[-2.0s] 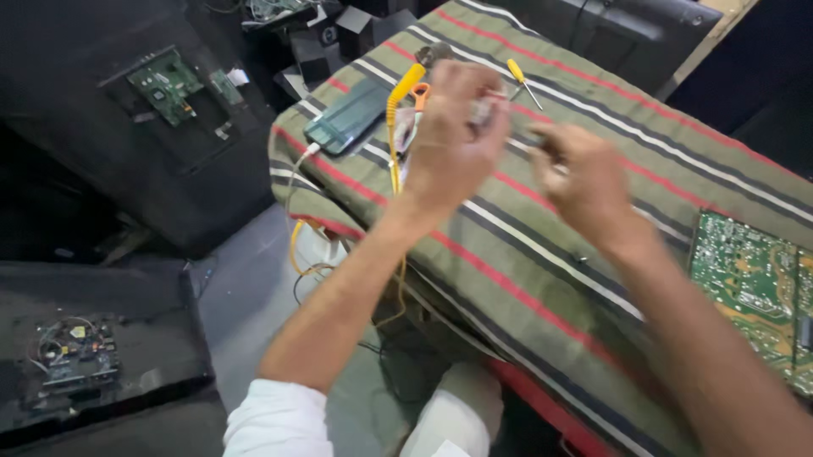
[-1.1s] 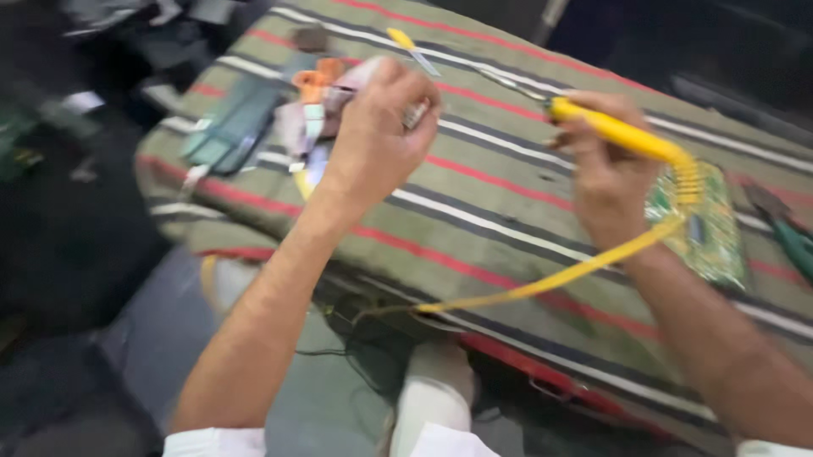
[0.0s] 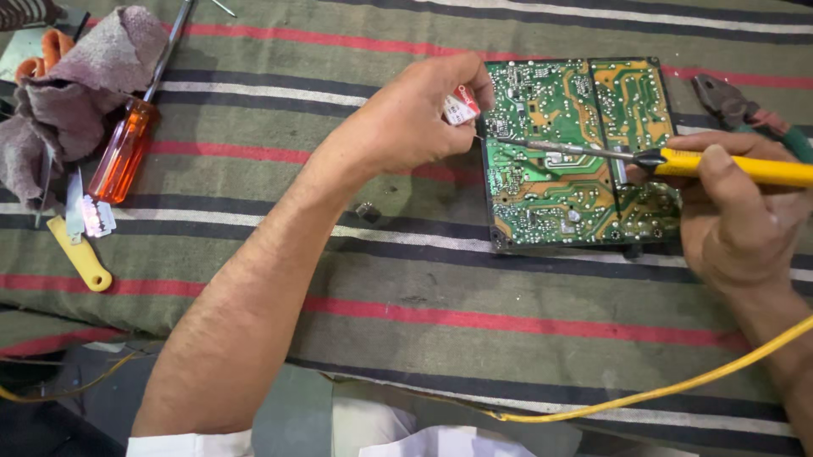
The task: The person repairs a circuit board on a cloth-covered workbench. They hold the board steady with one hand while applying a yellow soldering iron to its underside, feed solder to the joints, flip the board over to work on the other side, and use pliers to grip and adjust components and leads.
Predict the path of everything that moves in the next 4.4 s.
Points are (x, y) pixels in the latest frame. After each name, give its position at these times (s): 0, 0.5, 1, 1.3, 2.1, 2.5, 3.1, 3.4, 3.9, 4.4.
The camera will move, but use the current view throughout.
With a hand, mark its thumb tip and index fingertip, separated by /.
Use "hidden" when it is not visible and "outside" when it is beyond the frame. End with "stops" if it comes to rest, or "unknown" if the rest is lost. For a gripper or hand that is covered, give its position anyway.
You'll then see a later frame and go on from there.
yellow soldering iron: (692, 164) (660, 163) (658, 142) (656, 133) (629, 123) (621, 115) (631, 106) (638, 103) (624, 97) (618, 103)
small red and white solder box: (461, 105) (451, 104) (458, 90) (462, 85) (434, 73) (427, 66) (430, 55) (435, 56) (431, 60) (429, 63)
left hand: (469, 128)/(478, 100) (459, 126)/(470, 91) (464, 111)/(476, 75) (466, 108)/(479, 71) (443, 95)/(453, 53) (435, 88)/(445, 43) (439, 77)/(449, 31) (446, 80)/(454, 31) (436, 84)/(450, 33) (434, 85)/(448, 31)
right hand: (719, 157)/(695, 155) (683, 156)/(660, 154) (682, 133)/(664, 132) (679, 122)/(658, 125) (654, 112)/(631, 116) (644, 103)/(622, 108) (653, 88)/(638, 101) (664, 92)/(647, 96) (650, 79)/(633, 86) (646, 86)/(623, 99)

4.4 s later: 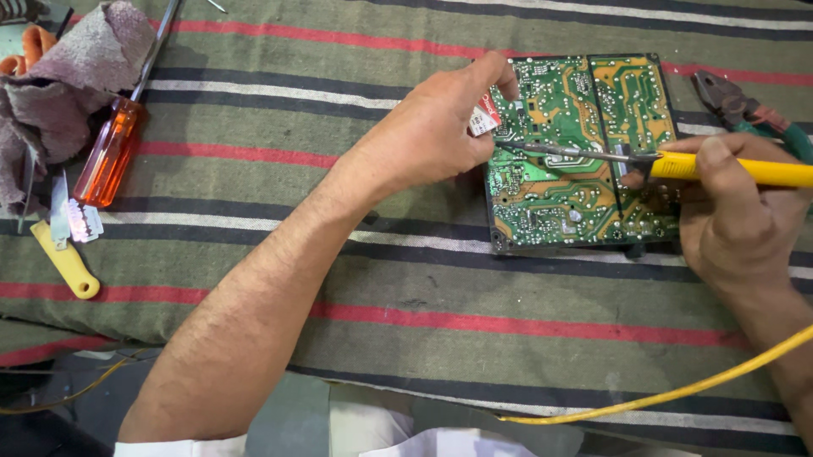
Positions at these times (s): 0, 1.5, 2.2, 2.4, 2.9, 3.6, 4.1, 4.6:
yellow soldering iron: (683, 165) (662, 182) (675, 173) (701, 159) (702, 171) (687, 213) (662, 205) (662, 224)
small red and white solder box: (484, 117) (472, 97) (466, 91) (452, 65) (431, 62) (423, 66) (423, 73) (427, 67)
left hand: (487, 137)/(508, 88) (483, 118)/(494, 71) (479, 123)/(495, 64) (488, 88)/(473, 62) (475, 62)/(450, 64) (459, 53)/(439, 54) (440, 50)/(438, 69) (453, 78)/(444, 78)
right hand: (718, 152)/(689, 161) (682, 165)/(666, 171) (700, 162)/(682, 164) (710, 159)/(704, 138) (686, 183)/(693, 154) (662, 205)/(668, 194) (649, 206)/(651, 194) (647, 223)/(648, 206)

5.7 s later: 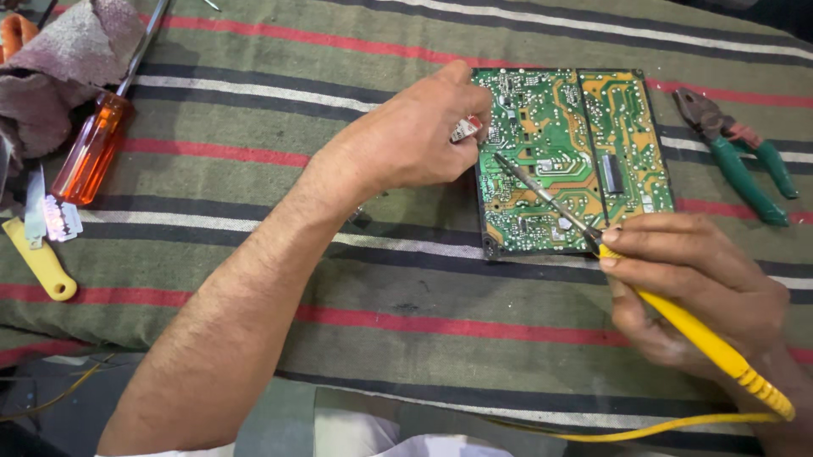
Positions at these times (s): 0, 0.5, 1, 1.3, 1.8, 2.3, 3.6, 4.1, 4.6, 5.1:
yellow soldering iron: (629, 277) (615, 275) (602, 280) (578, 298) (581, 298) (589, 290) (613, 232) (594, 236) (654, 142) (645, 170)
small red and white solder box: (466, 128) (468, 131) (471, 132) (469, 130) (468, 123) (443, 106) (310, 77) stops
small black electronic component: (362, 223) (362, 223) (362, 223) (362, 223) (362, 223) (362, 223) (362, 223) (373, 202) (386, 179) (430, 126)
left hand: (470, 141)/(474, 126) (471, 144)/(474, 133) (474, 146)/(478, 131) (472, 141)/(477, 130) (468, 134)/(474, 119) (443, 114)/(451, 98) (347, 160)/(339, 152) (360, 199)/(334, 181) (385, 189)/(386, 175) (417, 135)/(433, 121)
right hand: (618, 272)/(614, 259) (605, 269)/(600, 256) (592, 285)/(580, 264) (566, 302)/(556, 271) (570, 299)/(557, 270) (582, 283)/(568, 267) (588, 236)/(593, 224) (570, 237)/(578, 226) (685, 150)/(656, 129) (683, 155)/(649, 175)

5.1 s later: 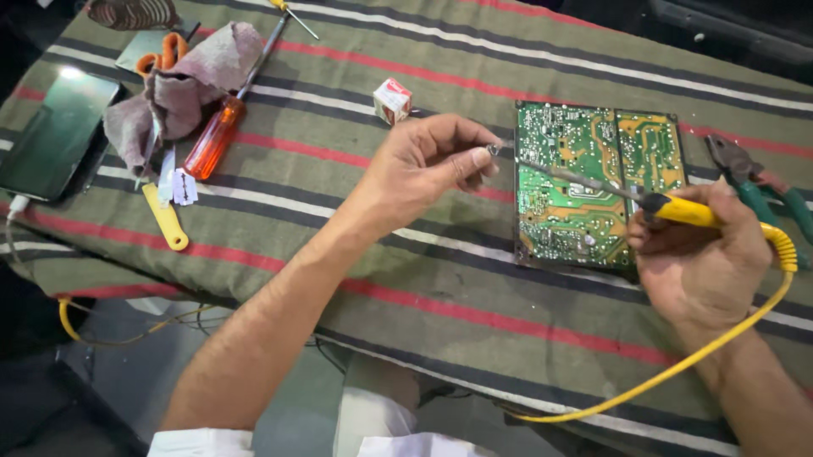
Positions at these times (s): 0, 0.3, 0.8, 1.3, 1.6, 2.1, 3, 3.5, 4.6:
yellow soldering iron: (686, 211) (683, 212) (680, 210) (679, 211) (678, 212) (682, 219) (660, 254) (679, 212) (204, 20)
small black electronic component: (493, 150) (499, 157) (502, 158) (505, 161) (502, 161) (465, 120) (465, 126) (474, 138) hidden
left hand: (480, 156)/(494, 147) (491, 165)/(504, 152) (495, 166)/(506, 154) (498, 169)/(508, 156) (494, 168)/(506, 157) (454, 129)/(464, 113) (451, 131)/(468, 114) (460, 139)/(480, 127) (138, 226)/(137, 212)
right hand: (724, 200)/(689, 216) (723, 199)/(690, 216) (716, 197)/(688, 215) (716, 196)/(688, 213) (714, 197)/(684, 215) (724, 207)/(681, 220) (683, 256)/(666, 258) (731, 213)/(684, 218) (76, 33)/(94, 15)

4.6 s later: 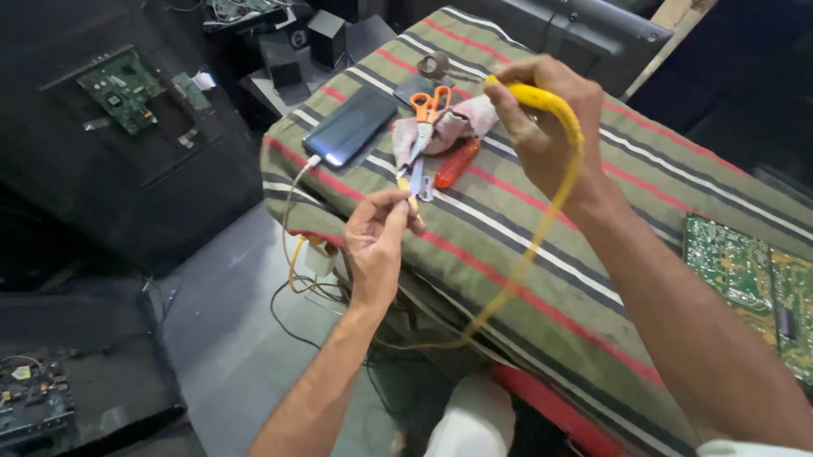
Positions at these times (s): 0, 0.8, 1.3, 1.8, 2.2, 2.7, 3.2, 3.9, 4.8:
yellow soldering iron: (518, 93) (478, 50) (410, 93) (399, 84) (399, 84) (399, 84) hidden hidden hidden
green-handled pliers: outside outside outside outside outside outside outside outside (807, 301)
left hand: (402, 204)/(406, 195) (460, 250)/(463, 234) (488, 254)/(494, 243) (633, 233)/(643, 225) (743, 243)/(753, 243) (739, 239)/(753, 240) (746, 247)/(757, 246) (749, 249)/(765, 246) (737, 250)/(749, 249)
right hand: (489, 85)/(502, 78) (451, 43)/(465, 45) (430, 127)/(427, 61) outside outside outside outside outside outside

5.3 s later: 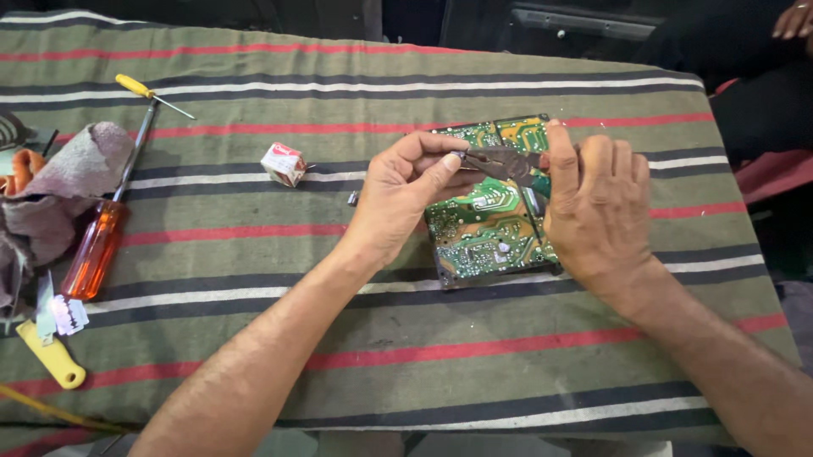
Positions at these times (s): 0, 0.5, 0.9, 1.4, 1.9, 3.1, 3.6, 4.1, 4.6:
right hand: (555, 166)/(549, 120) (561, 169)/(554, 117) (563, 170)/(555, 131) (569, 165)/(561, 117) (565, 166)/(559, 120) (565, 171)/(555, 127) (562, 186)/(554, 151) (570, 178)/(558, 119) (569, 166)/(562, 125)

